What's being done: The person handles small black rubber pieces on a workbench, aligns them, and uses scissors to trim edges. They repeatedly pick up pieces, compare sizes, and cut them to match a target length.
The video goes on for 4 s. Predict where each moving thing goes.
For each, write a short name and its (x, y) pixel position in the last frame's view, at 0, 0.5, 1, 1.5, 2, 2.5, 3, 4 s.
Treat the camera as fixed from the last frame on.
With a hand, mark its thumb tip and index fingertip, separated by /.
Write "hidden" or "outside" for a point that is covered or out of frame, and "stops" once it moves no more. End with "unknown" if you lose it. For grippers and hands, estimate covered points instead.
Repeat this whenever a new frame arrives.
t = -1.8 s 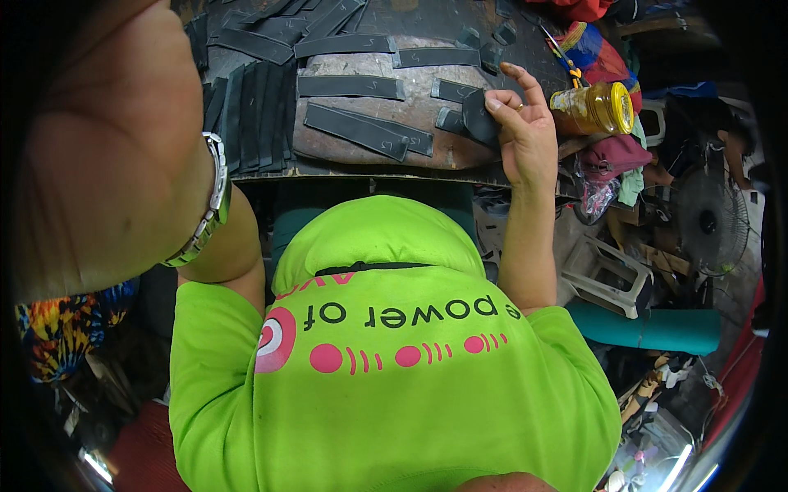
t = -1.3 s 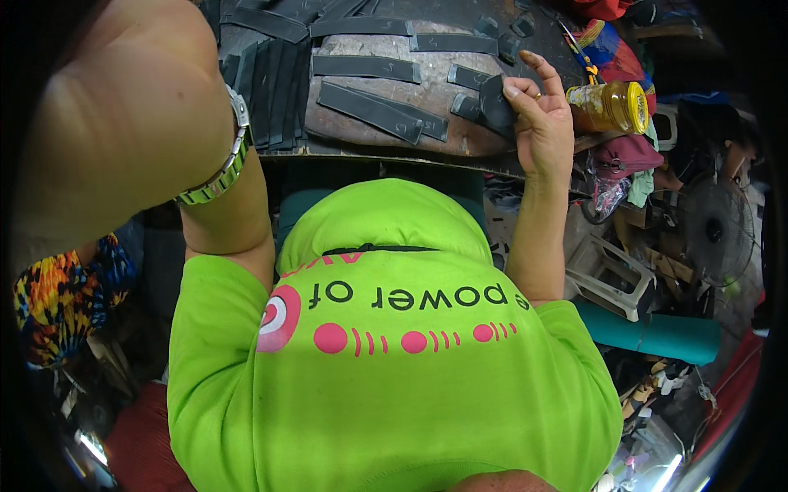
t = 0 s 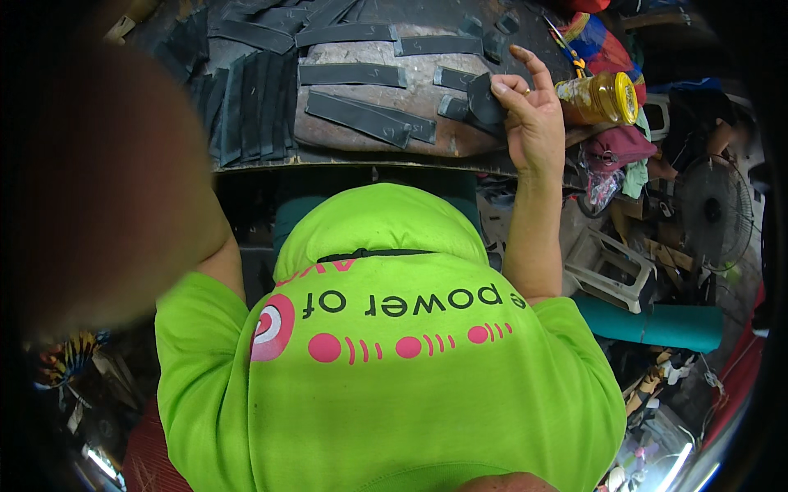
rounded black rubber piece: (484, 100) (484, 99) (485, 101) (484, 100) (483, 102) (478, 85) (428, 87) (423, 85)
black rubber strip: (353, 74) (353, 74) (353, 74) (353, 74) (353, 74) (386, 72) (385, 72) (340, 70)
left hand: (77, 354)/(83, 266) (86, 285)/(138, 125) unknown
right hand: (493, 86)/(512, 48) (495, 85)/(514, 48) (495, 87)/(514, 50) (495, 87)/(514, 49) (493, 85)/(512, 47) (481, 71)/(496, 31) (431, 72)/(426, 22) (424, 71)/(408, 25)

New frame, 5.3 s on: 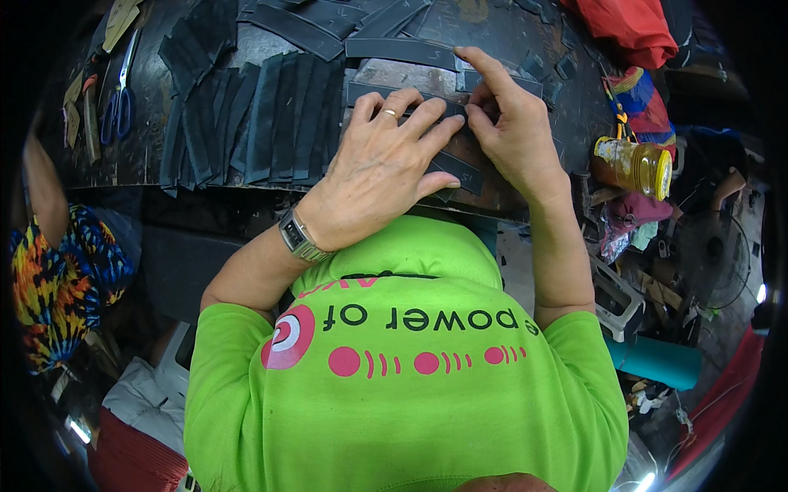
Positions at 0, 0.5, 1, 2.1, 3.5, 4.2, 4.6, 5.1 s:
rounded black rubber piece: (474, 119) (478, 124) (477, 116) (462, 130) (462, 126) (455, 123) (452, 120) (460, 123)
black rubber strip: (388, 96) (356, 92) (355, 90) (354, 97) (356, 93) (353, 95) (379, 100) (389, 101)
black rubber strip: (512, 125) (512, 125) (512, 125) (501, 128) (500, 129) (501, 128) (502, 128) (495, 121)
left hand: (444, 180)/(457, 118) (453, 138)/(459, 114) (463, 132)/(476, 108) (459, 143)/(470, 121) (455, 142)/(469, 133) (459, 146)/(467, 134) (457, 176)/(482, 145) (463, 182)/(475, 151)
right hand: (474, 104)/(462, 51) (498, 107)/(509, 46) (526, 103)/(559, 53) (511, 139)/(527, 87) (513, 139)/(525, 88) (512, 138)/(523, 89) (517, 129)/(534, 79) (482, 125)/(510, 67)

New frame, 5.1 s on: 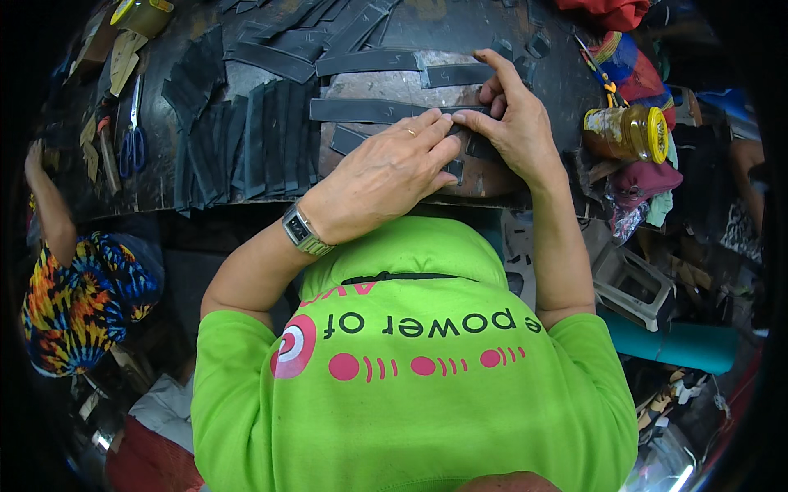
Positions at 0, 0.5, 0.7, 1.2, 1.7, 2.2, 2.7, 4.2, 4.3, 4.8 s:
rounded black rubber piece: (435, 120) (444, 121) (440, 121) (439, 123) (481, 118) hidden hidden hidden hidden hidden
black rubber strip: (363, 111) (348, 109) (403, 114) (404, 115) (433, 101) hidden hidden hidden hidden hidden
black rubber strip: (472, 112) (478, 112) (490, 116) (484, 122) (531, 129) hidden hidden hidden hidden hidden
black rubber strip: (367, 61) (367, 61) (367, 61) (367, 61) (367, 61) (396, 59) (394, 62) (350, 93) stops
black rubber strip: (459, 75) (459, 75) (459, 75) (459, 75) (459, 75) (459, 75) (458, 75) (501, 119) (501, 119) hidden
rounded black rubber piece: (527, 71) (527, 71) (527, 71) (527, 71) (527, 71) (527, 71) (527, 71) (538, 66) (536, 73) (467, 106)
left hand: (447, 176)/(453, 143) (434, 137)/(451, 106) (407, 127)/(407, 94) (411, 124)/(411, 103) (451, 117)/(449, 93) (402, 106)/(405, 84) (385, 72)/(390, 54) (427, 121)/(435, 102) (454, 130)/(460, 110) (456, 123)/(456, 101)
right hand: (460, 119)/(476, 57) (459, 117)/(472, 59) (479, 124)/(489, 69) (471, 126)/(466, 80) (509, 127)/(500, 80) (648, 113)/(643, 89) (475, 90)/(459, 43) (550, 70)/(569, 43) (555, 82)/(571, 51) (490, 121)/(525, 46)

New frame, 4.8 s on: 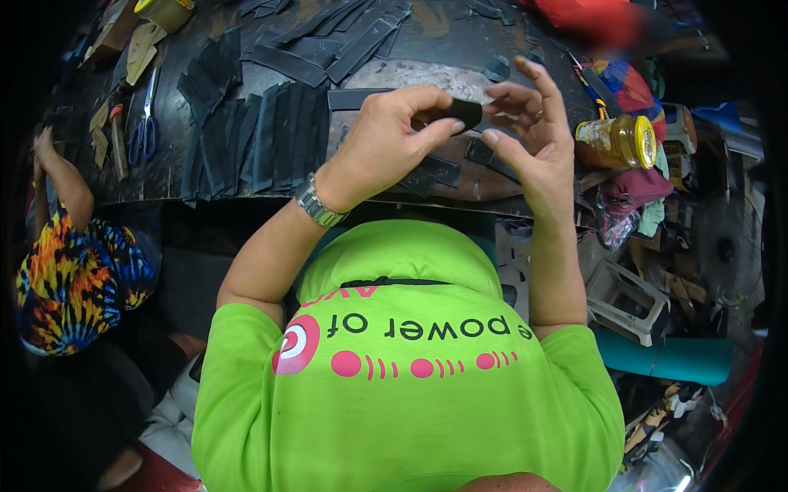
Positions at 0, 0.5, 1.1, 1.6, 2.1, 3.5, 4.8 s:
black rubber strip: (353, 98) (411, 100) (357, 96) (351, 97) (347, 97) (337, 99) (354, 86)
rounded black rubber piece: (464, 114) (449, 110) (444, 105) (442, 104) (440, 104) (443, 104) (440, 118)
left hand: (454, 130)/(455, 110) (404, 125)/(411, 103) (404, 141)/(418, 111) (419, 148)/(429, 109) (422, 148)/(427, 104) (423, 130)/(421, 95) (436, 129)/(450, 111)
right hand: (485, 129)/(519, 60) (465, 109)/(474, 53) (456, 96)/(457, 51) (456, 98)/(456, 48) (443, 104)/(456, 44) (462, 88)/(484, 37) (488, 137)/(502, 85)

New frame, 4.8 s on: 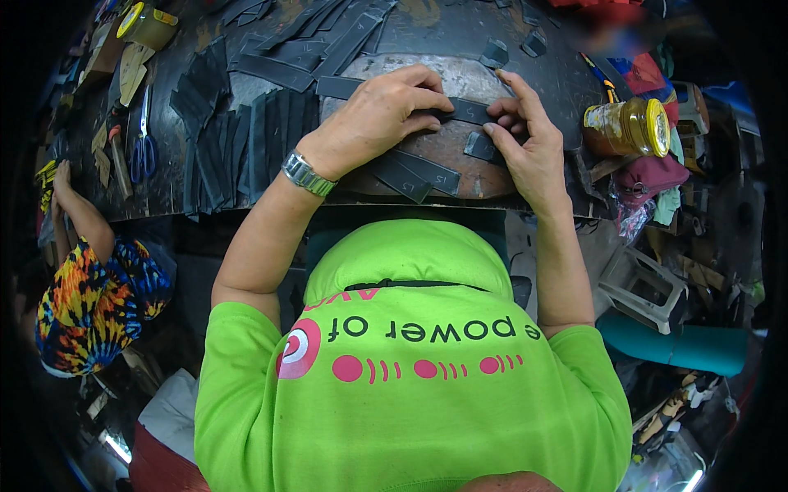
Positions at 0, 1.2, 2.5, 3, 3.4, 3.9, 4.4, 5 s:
black rubber strip: (342, 87) (350, 72) (353, 65) (351, 63) (351, 63) (353, 63) (363, 63) (365, 64)
rounded black rubber piece: (435, 113) (441, 110) (444, 108) (446, 107) (450, 103) (450, 104) (453, 104) (457, 106)
left hand: (434, 124)/(447, 104) (430, 117)/(447, 101) (434, 113)/(447, 93) (432, 108)/(442, 97) (424, 112)/(444, 105) (421, 114)/(445, 105) (426, 121)/(448, 103) (430, 137)/(455, 101)
right hand: (490, 129)/(500, 72) (487, 131)/(493, 76) (485, 126)/(483, 60) (485, 123)/(478, 60) (485, 124)/(479, 62) (484, 128)/(491, 61) (484, 117)/(489, 54) (483, 104)/(486, 42)

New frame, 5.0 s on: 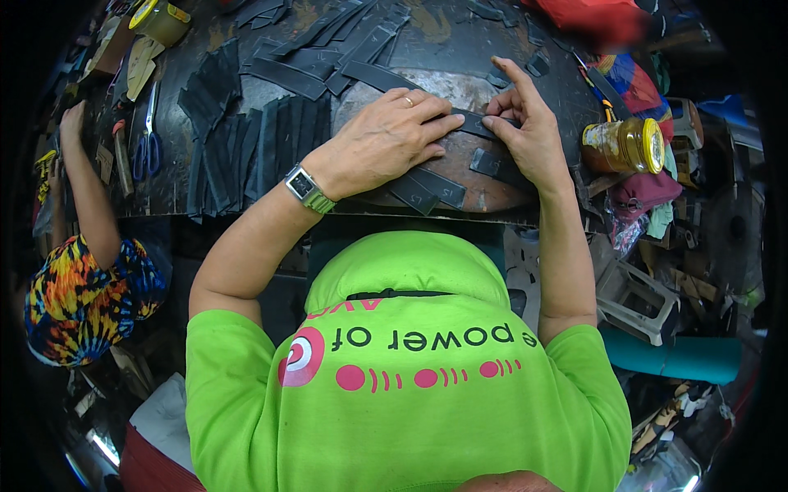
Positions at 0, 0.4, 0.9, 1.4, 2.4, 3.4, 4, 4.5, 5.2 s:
black rubber strip: (377, 76) (378, 79) (372, 73) (361, 72) (398, 83) (452, 150) (459, 160) (461, 172) (463, 175)
black rubber strip: (486, 127) (503, 127) (509, 129) (498, 124) (506, 150) (426, 77) (433, 77) (455, 82) (456, 80)
rounded black rubber piece: (463, 122) (471, 124) (449, 118) (449, 116) (464, 119) (419, 98) (432, 106) (448, 120) (449, 121)
yellow-handled scissors: (601, 97) (601, 97) (601, 97) (601, 97) (601, 97) (601, 97) (601, 97) (601, 97) (636, 93)
left hand: (436, 151)/(461, 117) (448, 154)/(463, 112) (421, 136)/(432, 102) (416, 117)/(420, 86) (443, 132)/(470, 131) (432, 115)/(442, 105) (444, 124)/(427, 82) (455, 134)/(440, 73) (456, 135)/(463, 102)
right hand: (487, 121)/(493, 60) (485, 123)/(488, 63) (493, 124)/(509, 71) (480, 126)/(500, 67) (506, 127)/(532, 66) (687, 164)/(708, 152) (623, 124)/(619, 107) (615, 121)/(609, 96) (644, 108)/(634, 79)

